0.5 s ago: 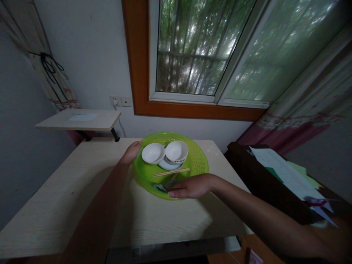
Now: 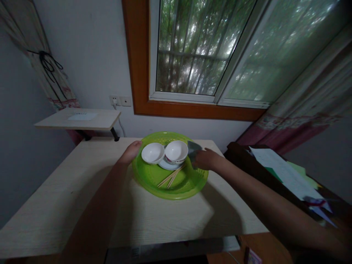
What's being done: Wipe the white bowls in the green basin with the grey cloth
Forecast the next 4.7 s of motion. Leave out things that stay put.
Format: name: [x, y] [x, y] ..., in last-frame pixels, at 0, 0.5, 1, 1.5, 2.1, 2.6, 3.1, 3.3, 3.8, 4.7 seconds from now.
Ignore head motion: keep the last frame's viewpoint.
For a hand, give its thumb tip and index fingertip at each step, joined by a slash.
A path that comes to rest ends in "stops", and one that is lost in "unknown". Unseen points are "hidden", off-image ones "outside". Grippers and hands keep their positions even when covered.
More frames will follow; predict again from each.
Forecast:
grey cloth: [194, 152] [188, 182] [197, 153] [167, 188] [153, 178] [152, 176] [146, 172] [157, 179] [171, 165] [190, 147]
left hand: [147, 141]/[147, 145] [147, 141]/[148, 145] [147, 141]/[148, 145] [147, 141]/[147, 144] [146, 142]/[146, 146] [143, 141]/[144, 145] [140, 139]/[142, 143] stops
right hand: [194, 166]/[196, 166] [186, 181]/[195, 185] [196, 168]/[200, 169] [172, 195]/[172, 199] [152, 192]/[147, 187] [150, 183]/[145, 181] [147, 170]/[142, 176] [158, 170]/[158, 185] unknown

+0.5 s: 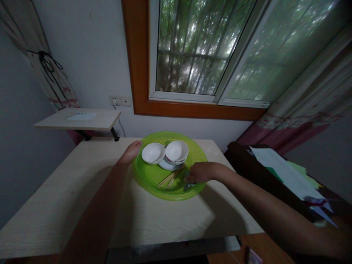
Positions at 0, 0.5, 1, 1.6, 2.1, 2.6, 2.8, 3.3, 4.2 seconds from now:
grey cloth: [189, 182] [197, 153] [167, 188] [153, 178] [152, 176] [146, 172] [157, 179] [171, 165] [190, 147]
left hand: [147, 141]/[148, 145] [147, 141]/[148, 145] [147, 140]/[147, 144] [146, 142]/[146, 146] [143, 141]/[144, 145] [140, 139]/[142, 143] stops
right hand: [186, 181]/[196, 185] [196, 168]/[200, 169] [172, 195]/[172, 199] [153, 192]/[147, 187] [151, 183]/[145, 180] [147, 170]/[142, 176] [158, 170]/[158, 185] unknown

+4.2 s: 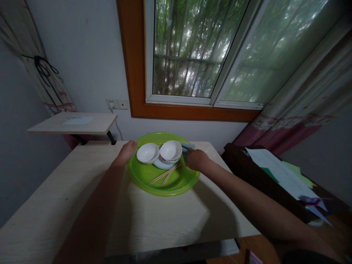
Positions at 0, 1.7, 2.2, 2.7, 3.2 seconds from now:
grey cloth: [187, 150] [181, 174] [174, 179] [166, 182] hidden
right hand: [185, 163]/[188, 162] [180, 180]/[187, 178] [169, 180]/[181, 188] [158, 189]/[163, 189] unknown

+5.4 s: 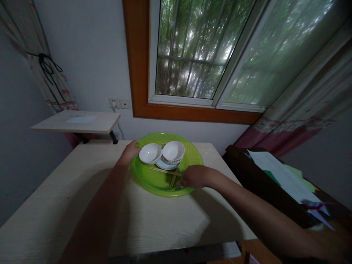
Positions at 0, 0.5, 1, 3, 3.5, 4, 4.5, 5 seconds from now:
grey cloth: [180, 183] [172, 183] [165, 182] [146, 177] [187, 176] [184, 140] [173, 135] [170, 135]

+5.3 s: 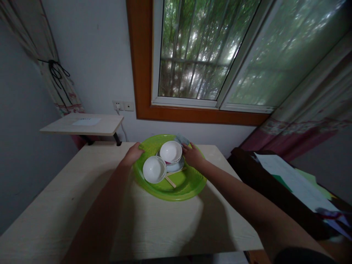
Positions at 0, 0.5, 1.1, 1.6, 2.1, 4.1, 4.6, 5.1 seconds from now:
grey cloth: [182, 141] [183, 142] [189, 146] [184, 182] [192, 168] [181, 188] [155, 189] [156, 189]
right hand: [185, 156]/[180, 153] [185, 156]/[180, 152] [189, 161]/[186, 159] [182, 186]/[194, 189] [188, 172]/[196, 174] [180, 193]/[189, 194] [162, 214]/[156, 195] unknown

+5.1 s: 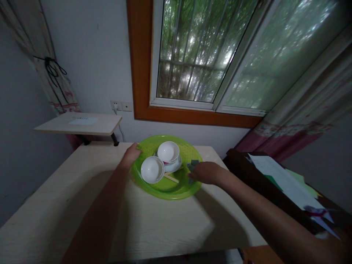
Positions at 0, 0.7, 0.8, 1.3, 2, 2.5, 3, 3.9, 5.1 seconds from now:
grey cloth: [155, 188] [157, 187] [149, 185] [155, 187] [190, 155] [181, 170] [169, 189] [191, 161] [188, 161]

